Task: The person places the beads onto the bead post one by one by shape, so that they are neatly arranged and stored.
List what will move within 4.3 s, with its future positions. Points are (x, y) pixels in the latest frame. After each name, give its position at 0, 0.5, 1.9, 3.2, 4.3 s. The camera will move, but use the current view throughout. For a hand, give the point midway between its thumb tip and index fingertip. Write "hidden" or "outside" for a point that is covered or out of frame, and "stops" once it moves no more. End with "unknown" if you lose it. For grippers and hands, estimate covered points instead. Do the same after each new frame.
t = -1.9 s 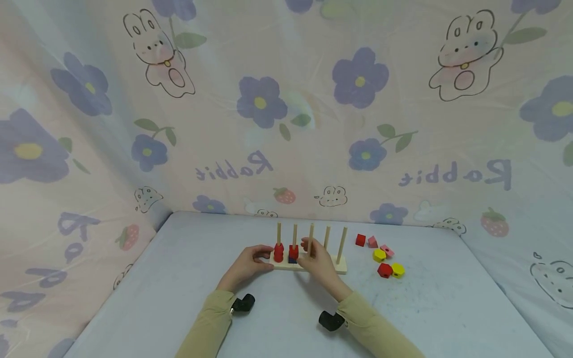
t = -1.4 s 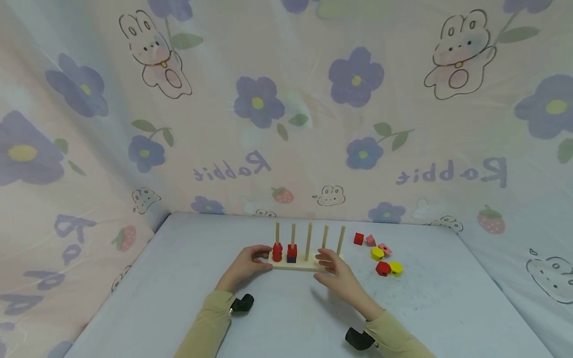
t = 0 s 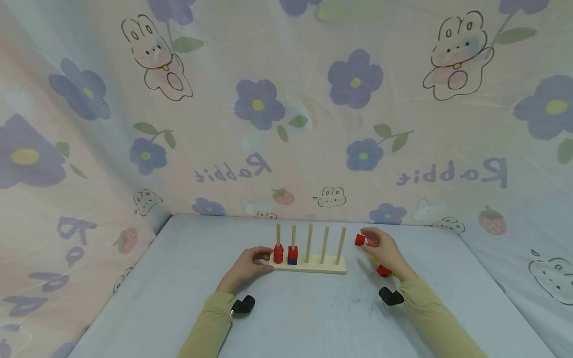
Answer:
red cube bead: (360, 240) (360, 239) (356, 223) (294, 220) (293, 244)
right hand: (365, 239) (359, 237) (359, 222) (297, 220) (296, 242)

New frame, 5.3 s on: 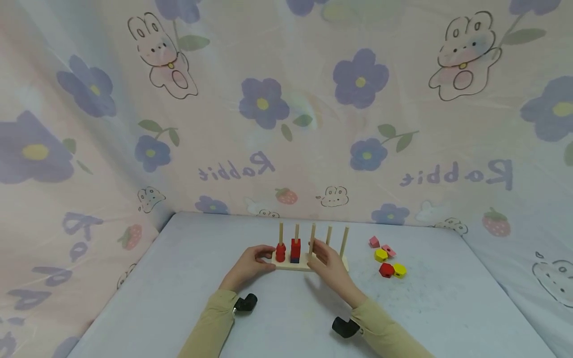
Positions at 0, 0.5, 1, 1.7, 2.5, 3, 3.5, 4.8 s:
yellow hexagonal bead: (400, 270) (400, 270) (400, 270) (399, 268) (400, 270) (401, 273) (400, 274) (354, 223)
right hand: (312, 252) (343, 270) (399, 257) (400, 270) (401, 273) (402, 275) (401, 277) (357, 223)

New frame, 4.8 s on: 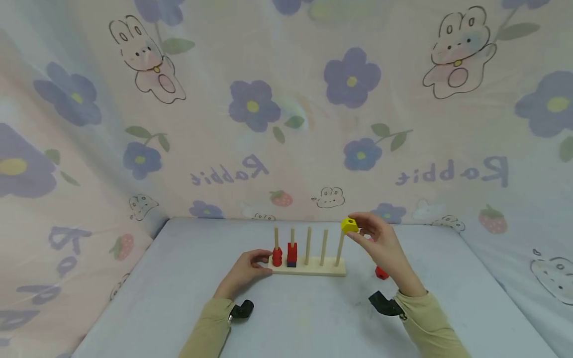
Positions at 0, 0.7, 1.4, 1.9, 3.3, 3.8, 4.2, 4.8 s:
yellow hexagonal bead: (349, 227) (309, 224) (307, 259) stops
red hexagonal bead: (381, 272) (381, 272) (381, 272) (381, 272) (381, 269) (380, 270) (378, 273) (371, 234)
right hand: (352, 227) (311, 224) (313, 257) (325, 259) (385, 270) (383, 272) (382, 273) (374, 234)

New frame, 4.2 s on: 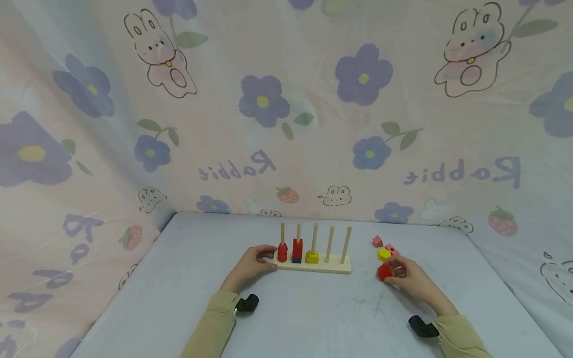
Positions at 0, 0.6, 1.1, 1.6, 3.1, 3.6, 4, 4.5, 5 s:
red hexagonal bead: (384, 272) (378, 233) (344, 215) (318, 219) (313, 249) stops
right hand: (388, 273) (382, 233) (346, 216) (321, 220) (318, 249) (329, 251) (356, 263) (396, 256) (391, 255)

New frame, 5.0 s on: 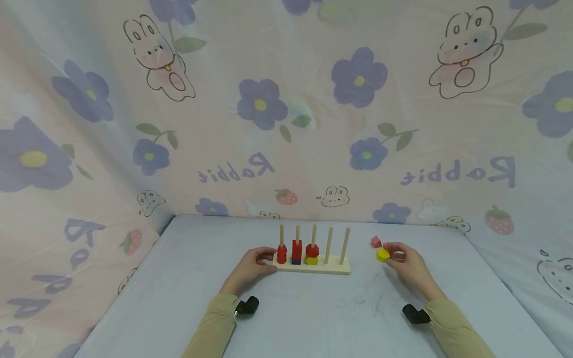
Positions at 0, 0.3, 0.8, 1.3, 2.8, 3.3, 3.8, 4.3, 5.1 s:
yellow hexagonal bead: (383, 256) (383, 256) (384, 258) (386, 261) (342, 211) (315, 223) (314, 221) (313, 236) (313, 243)
right hand: (390, 255) (388, 254) (389, 258) (388, 263) (343, 211) (315, 222) (314, 222) (316, 234) (316, 244)

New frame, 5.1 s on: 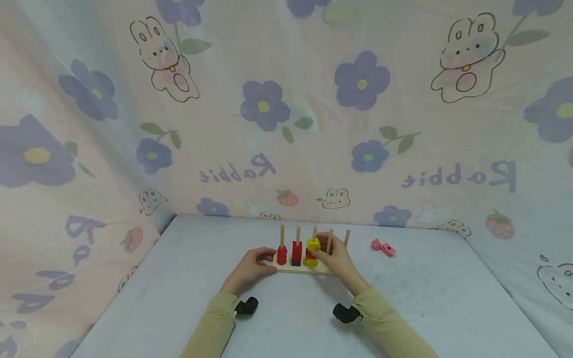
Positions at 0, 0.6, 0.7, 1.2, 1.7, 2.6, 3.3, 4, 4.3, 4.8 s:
pink triangular bead: (389, 250) (389, 250) (389, 250) (389, 250) (388, 248) (391, 246) (368, 215) (333, 221) (331, 224) (330, 239)
right hand: (316, 246) (341, 265) (348, 266) (388, 249) (390, 244) (392, 244) (369, 213) (337, 222) (334, 225) (332, 240)

